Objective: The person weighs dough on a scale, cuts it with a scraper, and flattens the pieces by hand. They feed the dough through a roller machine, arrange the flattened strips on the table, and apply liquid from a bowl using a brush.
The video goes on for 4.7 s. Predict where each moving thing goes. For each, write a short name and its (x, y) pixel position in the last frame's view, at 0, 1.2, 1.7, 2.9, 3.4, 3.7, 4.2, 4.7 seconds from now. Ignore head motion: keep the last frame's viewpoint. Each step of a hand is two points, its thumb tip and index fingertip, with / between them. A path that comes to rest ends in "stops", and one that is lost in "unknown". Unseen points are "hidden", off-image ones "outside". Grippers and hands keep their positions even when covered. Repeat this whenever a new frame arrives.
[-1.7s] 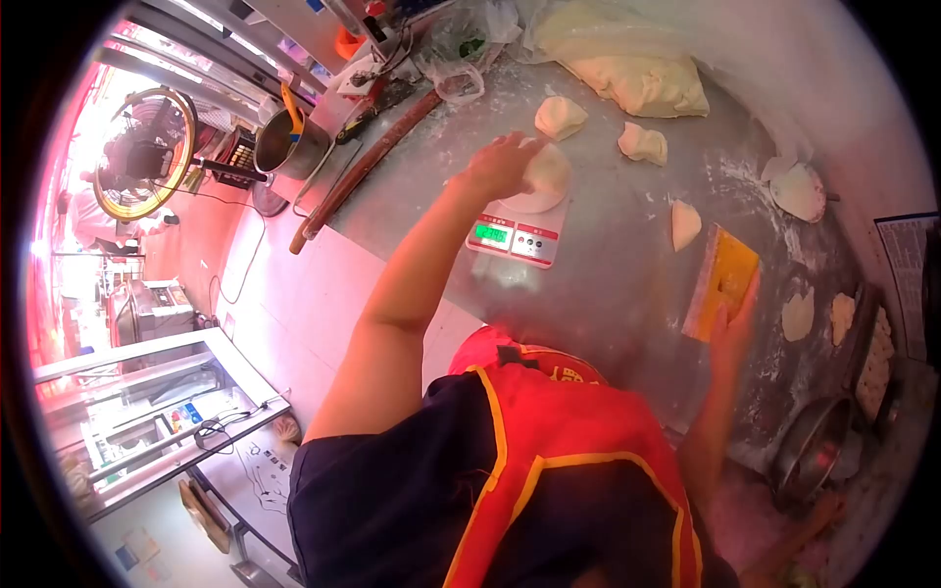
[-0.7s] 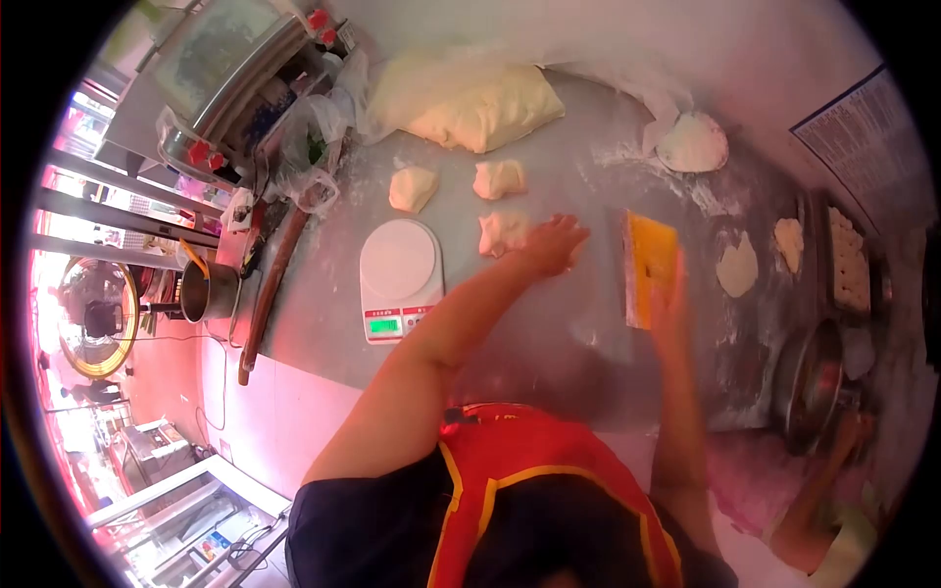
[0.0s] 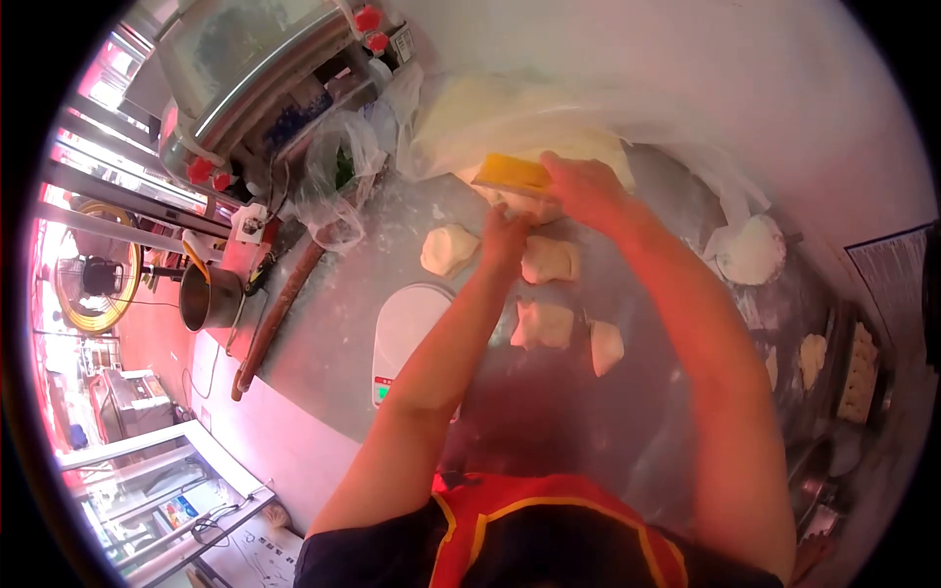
yellow dough scraper: (513, 176) (663, 409) (666, 463) (546, 454) (506, 422) (506, 421) (531, 441) (569, 470)
dough piece: (518, 206) (408, 337) (391, 351) stops
small dough scrap: (606, 347) (606, 347) (612, 366) (519, 419) (514, 423) (511, 426) (505, 431) (505, 431)
left hand: (529, 215)/(508, 206) (395, 325)/(390, 300) (598, 376)/(616, 353) (521, 413)/(515, 394) (482, 394)/(476, 376) (419, 328)/(407, 314) (370, 306)/(356, 288) (459, 325)/(452, 297)
right hand: (557, 185)/(555, 175) (668, 436)/(687, 419) (664, 489)/(678, 474) (557, 485)/(577, 456) (526, 444)/(522, 413) (517, 440)/(524, 412) (541, 459)/(564, 419) (579, 485)/(615, 462)

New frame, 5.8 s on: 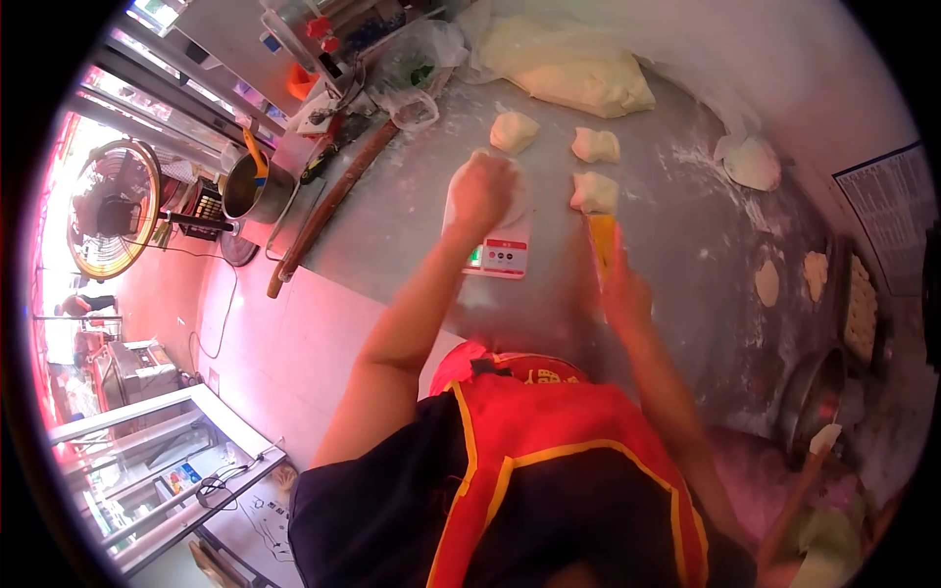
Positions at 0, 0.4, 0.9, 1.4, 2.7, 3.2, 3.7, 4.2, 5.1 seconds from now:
yellow dough scraper: (601, 245) (603, 251) (606, 252) (605, 253) (628, 263) (621, 294) (641, 272) (681, 296) (679, 111)
dough piece: (477, 185) (477, 185) (477, 185) (486, 190) (588, 263) (582, 268) (576, 281) (571, 272) (571, 272)
left hand: (515, 176)/(508, 168) (470, 166)/(469, 159) (487, 150)/(471, 147) (506, 168)/(495, 161) (591, 282)/(599, 249) (593, 286)/(595, 258) (583, 282)/(586, 255) (632, 240)/(632, 239) (618, 88)/(607, 63)
right hand: (610, 272)/(624, 226) (609, 268)/(624, 226) (604, 269)/(621, 228) (608, 274)/(620, 228) (637, 288)/(661, 244) (633, 332)/(652, 291) (654, 298)/(676, 260) (695, 312)/(726, 283) (688, 131)/(704, 123)

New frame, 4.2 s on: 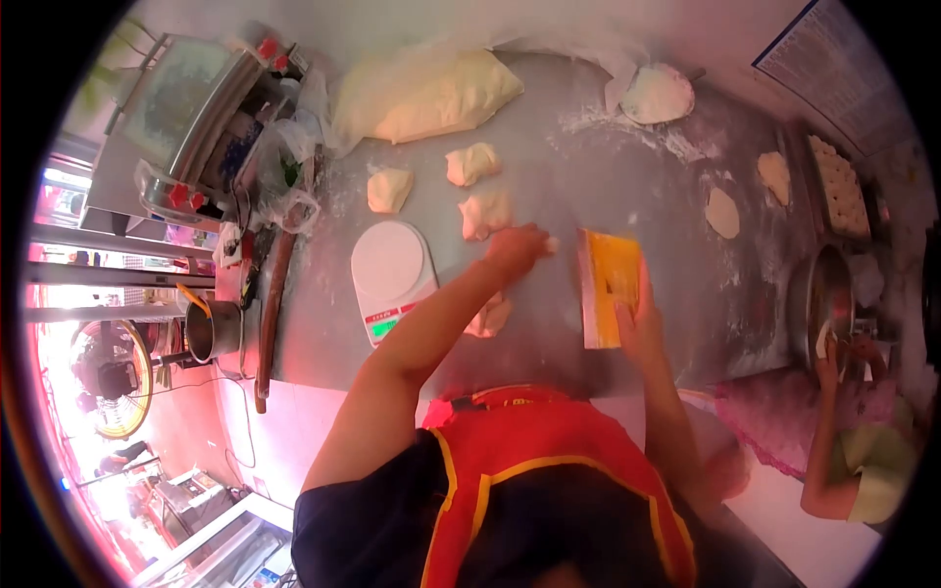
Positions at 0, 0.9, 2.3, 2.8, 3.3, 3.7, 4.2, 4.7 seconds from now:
yellow dough scraper: (609, 285) (552, 78) stops
white digital kitchen scale: (393, 279) (393, 279) (262, 300) stops
dough piece: (490, 315) (490, 315) (490, 315) (462, 300) (446, 288) stops
left hand: (537, 248)/(539, 245) (470, 93)/(450, 72) (247, 332)/(254, 328) (355, 304)/(336, 286) (396, 273)/(378, 257) (401, 267)/(380, 251) unknown
right hand: (624, 302)/(648, 258) (563, 98)/(580, 80) (394, 313)/(380, 283) (458, 319)/(463, 280) (635, 139)/(646, 125) (617, 124)/(622, 111) (544, 240)/(544, 204) (532, 270)/(527, 231)

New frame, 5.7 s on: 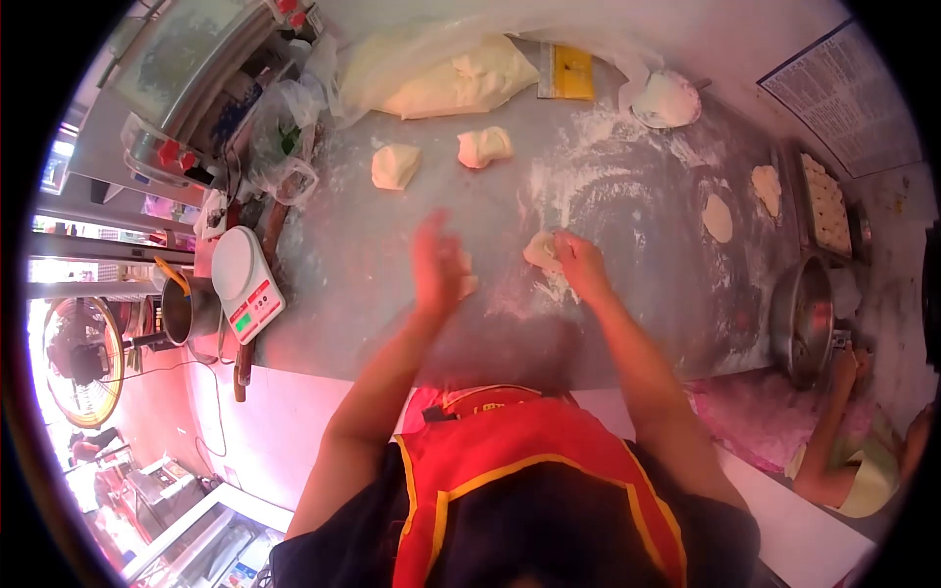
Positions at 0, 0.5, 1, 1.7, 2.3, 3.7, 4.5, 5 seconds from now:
dough piece: (545, 251) (552, 251) (555, 246) (498, 214) (454, 214) (446, 220) stops
dough piece: (484, 147) (484, 147) (484, 147) (484, 147) (512, 176) (544, 175) (464, 144) (464, 144)
dough piece: (394, 166) (394, 166) (394, 166) (394, 166) (394, 166) (394, 166) (409, 162) (558, 243)
left hand: (453, 242)/(445, 219) (554, 236)/(552, 210) (540, 237)/(528, 218) (462, 232)/(453, 208) (458, 209)/(451, 194) (512, 179)/(503, 146) (416, 160)/(403, 154) (553, 265)/(564, 243)
right hand: (557, 242)/(555, 240) (559, 234)/(568, 211) (574, 255)/(590, 228) (492, 229)/(511, 195) (512, 176)/(514, 157) (572, 199)/(585, 180) (604, 168)/(604, 152) (600, 223)/(603, 208)

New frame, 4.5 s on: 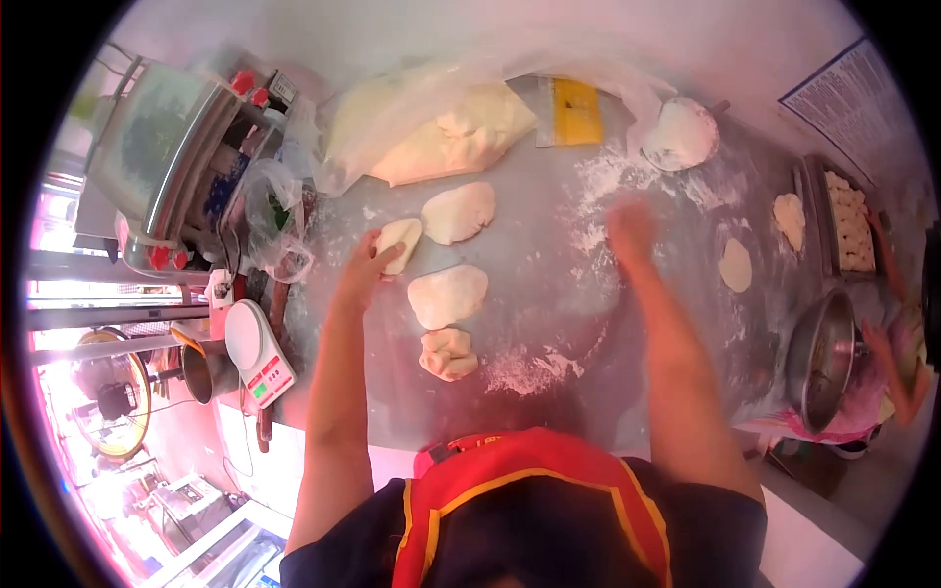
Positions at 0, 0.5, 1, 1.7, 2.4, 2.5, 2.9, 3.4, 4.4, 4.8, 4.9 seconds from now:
dough piece: (398, 243) (557, 324) (543, 329) (536, 314) (541, 256) stops
dough piece: (448, 353) (448, 353) (448, 353) (448, 353) (449, 358) (453, 358) (540, 375) (536, 367) (528, 349) (530, 336) (531, 327)
left hand: (402, 247)/(392, 233) (549, 351)/(559, 331) (545, 323)/(544, 291) (455, 328)/(448, 304) (453, 377)/(434, 338) (455, 376)/(442, 342) (532, 375)/(532, 359) (574, 329)/(565, 319) (509, 382)/(510, 363) (535, 336)/(531, 302) (537, 327)/(531, 291)
right hand: (611, 223)/(611, 204) (599, 307)/(604, 288) (547, 316)/(557, 289) (544, 326)/(555, 304) (506, 315)/(506, 274) (492, 373)/(486, 328) (547, 389)/(558, 356) (528, 353)/(536, 326) (558, 383)/(558, 367) (531, 333)/(534, 303) (533, 324)/(536, 294)

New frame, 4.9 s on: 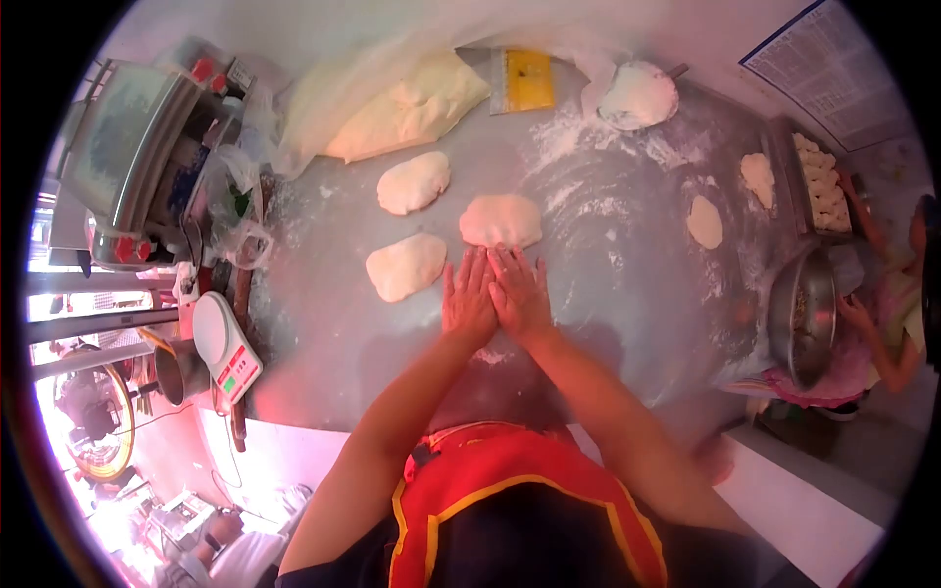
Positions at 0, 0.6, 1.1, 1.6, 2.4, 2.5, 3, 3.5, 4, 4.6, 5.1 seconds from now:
dough piece: (500, 220) (500, 220) (500, 220) (500, 220) (501, 219) (500, 222) (510, 240) (522, 236) (484, 209) stops
dough piece: (494, 291) (479, 340) (481, 320) (485, 322) (487, 325) (487, 325) (487, 325) (487, 325) (487, 325) (526, 317) (519, 319)
left hand: (501, 290)/(490, 254) (468, 338)/(466, 313) (459, 346)/(458, 325) (489, 329)/(490, 293) (424, 244)/(419, 224) (458, 224)/(456, 218) (511, 244)/(513, 216) (499, 238)/(493, 209) (440, 291)/(432, 271) (492, 307)/(482, 304) (508, 323)/(492, 300)
right hand: (495, 286)/(496, 255) (481, 344)/(487, 314) (498, 350)/(503, 338) (475, 334)/(487, 291) (519, 222)/(536, 198) (512, 223)/(522, 208) (516, 246)/(523, 212) (537, 239)/(552, 215) (517, 300)/(523, 269) (561, 304)/(565, 299) (527, 320)/(540, 289)

